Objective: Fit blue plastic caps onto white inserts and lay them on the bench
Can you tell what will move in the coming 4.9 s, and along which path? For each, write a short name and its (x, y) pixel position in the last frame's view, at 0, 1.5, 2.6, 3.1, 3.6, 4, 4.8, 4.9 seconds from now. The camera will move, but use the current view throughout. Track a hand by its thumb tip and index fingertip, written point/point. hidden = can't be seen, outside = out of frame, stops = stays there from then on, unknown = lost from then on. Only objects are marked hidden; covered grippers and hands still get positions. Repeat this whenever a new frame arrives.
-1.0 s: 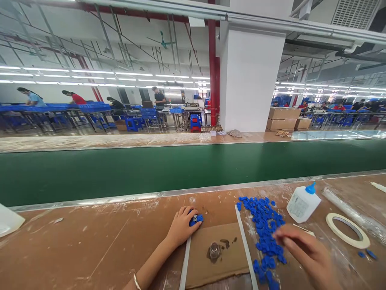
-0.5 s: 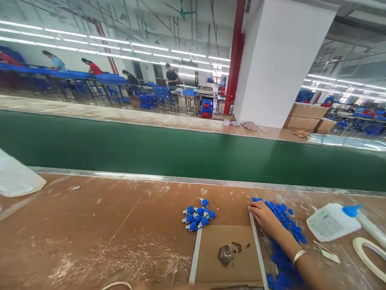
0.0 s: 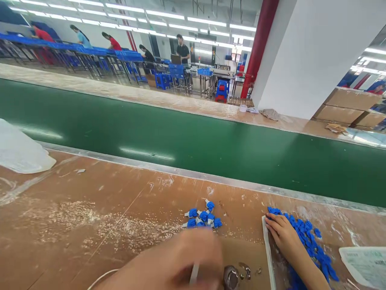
white insert with blue shell: hidden outside (141, 254) stops
left hand: (215, 245)/(218, 234) outside outside/(136, 276) unknown
right hand: (269, 222)/(262, 219) outside (294, 240)/(284, 233) (290, 236)/(284, 233) (293, 241)/(285, 233) (282, 252)/(277, 233) outside/(253, 273) outside/(252, 273)

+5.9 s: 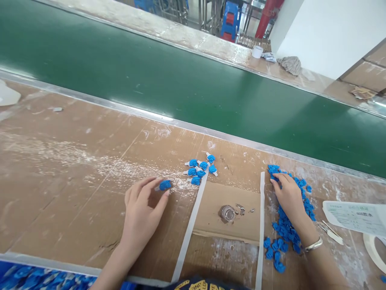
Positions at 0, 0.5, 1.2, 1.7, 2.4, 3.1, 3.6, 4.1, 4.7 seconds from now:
white insert with blue shell: (165, 185) (150, 185) stops
white insert with blue shell: hidden hidden (212, 201) (212, 221) (227, 234) (225, 235) (149, 174) (130, 162) (130, 162)
white insert with blue shell: (210, 158) (210, 158) (210, 158) (210, 158) (210, 158) (210, 158) (210, 158) (211, 175) (211, 207)
blue plastic cap: hidden hidden (260, 199) (237, 218) (242, 234) (228, 232) hidden hidden hidden
left hand: (166, 191)/(165, 183) (216, 174)/(212, 174) (210, 205)/(213, 201) (217, 225)/(211, 216) (232, 246)/(224, 227) (232, 245)/(225, 230) (162, 187)/(167, 179) (207, 161)/(214, 161) (215, 205)/(217, 204)
right hand: (275, 177)/(271, 175) (271, 187)/(267, 184) (261, 204)/(260, 194) (242, 223)/(240, 215) (246, 242)/(250, 220) (236, 257)/(229, 238) (271, 172)/(266, 170) (272, 180)/(268, 177) (266, 181)/(261, 179)

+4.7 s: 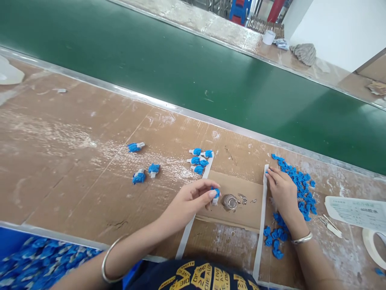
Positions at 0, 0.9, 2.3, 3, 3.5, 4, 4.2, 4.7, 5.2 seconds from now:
white insert with blue shell: (215, 194) (224, 218) (161, 149) stops
white insert with blue shell: hidden hidden (189, 158) (211, 192) (202, 218) (209, 233) (218, 229) (168, 179) (140, 178)
blue plastic cap: hidden hidden (268, 161) (262, 173) (236, 215) (233, 225) (228, 223) hidden hidden
left hand: (219, 192)/(221, 192) (226, 220)/(226, 204) (194, 158)/(197, 153) (217, 191)/(223, 182) (219, 217)/(218, 197) (227, 230)/(225, 204) (228, 228)/(225, 208) (176, 185)/(181, 178) (192, 158)/(198, 150)
right hand: (269, 174)/(264, 171) (243, 225)/(243, 208) (271, 161)/(268, 160) (262, 177)/(257, 171) (240, 218)/(242, 201) (237, 233)/(237, 220) (232, 243)/(226, 226) (271, 210)/(290, 195) (284, 205)/(271, 195)

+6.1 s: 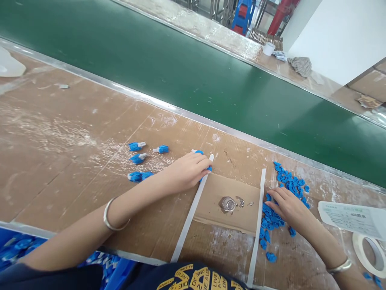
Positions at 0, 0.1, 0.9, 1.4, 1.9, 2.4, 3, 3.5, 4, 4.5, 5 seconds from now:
white insert with blue shell: (209, 168) (208, 172) (216, 220) (218, 221) (220, 229) (168, 200) (163, 160) stops
white insert with blue shell: (198, 174) (198, 174) (198, 174) (198, 174) (198, 174) (198, 174) (198, 174) (194, 178) (191, 182) (200, 212) (215, 226)
blue plastic cap: (268, 197) (263, 198) (234, 220) (227, 224) (223, 230) hidden hidden hidden hidden hidden hidden
blue plastic cap: hidden hidden hidden hidden hidden hidden hidden hidden (240, 213) (230, 222) (227, 225)
left hand: (207, 169)/(209, 171) (207, 173)/(211, 175) (215, 209)/(223, 221) (217, 217)/(222, 225) (221, 229)/(218, 236) (176, 196)/(179, 205) (184, 179)/(187, 170) (198, 184)/(202, 183) (182, 191)/(198, 186) (203, 202)/(211, 207) (221, 233)/(224, 209)
right hand: (267, 202)/(266, 196) (262, 204)/(260, 196) (236, 231)/(231, 215) (228, 233)/(226, 217) (221, 242)/(220, 224) (275, 217)/(265, 210) (274, 220)/(265, 213) (269, 221)/(263, 213) (246, 220)/(240, 209) (235, 228)/(235, 214) (234, 231)/(233, 218)

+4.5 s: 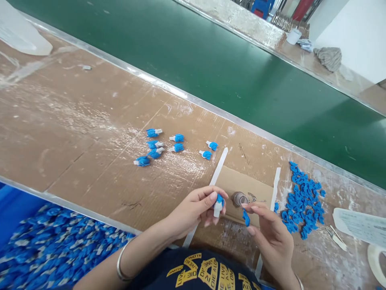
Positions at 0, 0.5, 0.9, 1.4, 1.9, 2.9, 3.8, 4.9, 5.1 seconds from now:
white insert with blue shell: (218, 205) (235, 220) (232, 220) (179, 163) (162, 155) stops
white insert with blue shell: (206, 155) (206, 155) (206, 155) (206, 155) (208, 152) (215, 183) (240, 216) hidden hidden
white insert with blue shell: (212, 146) (212, 146) (212, 146) (212, 146) (212, 146) (212, 146) (212, 146) (216, 151) (221, 166)
blue plastic cap: (246, 217) (244, 220) (232, 218) hidden hidden hidden hidden hidden hidden
blue plastic cap: hidden hidden hidden hidden hidden (245, 203) (242, 215) hidden hidden
left hand: (220, 194)/(226, 200) (239, 227)/(240, 203) (235, 226)/(237, 207) (185, 170)/(193, 165) (207, 159)/(212, 156) (217, 188)/(218, 179) (246, 224)/(235, 210) (212, 153)/(217, 152) (222, 172)/(224, 164)
right hand: (251, 223)/(252, 210) (251, 227)/(251, 214) (237, 245)/(232, 219) (279, 219)/(275, 214) (284, 216)/(277, 213) (248, 210)/(246, 199) (243, 241)/(243, 217) (280, 212)/(274, 204) (281, 210)/(275, 203)

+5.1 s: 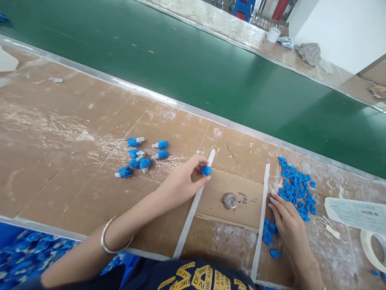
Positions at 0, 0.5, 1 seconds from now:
white insert with blue shell: (206, 170) (214, 207) (222, 221)
blue plastic cap: hidden (232, 203) (236, 220)
left hand: (208, 176)/(210, 168) (219, 208)/(221, 200) (229, 228)/(225, 216)
right hand: (273, 207)/(268, 200) (233, 211)/(229, 198) (241, 229)/(241, 211)

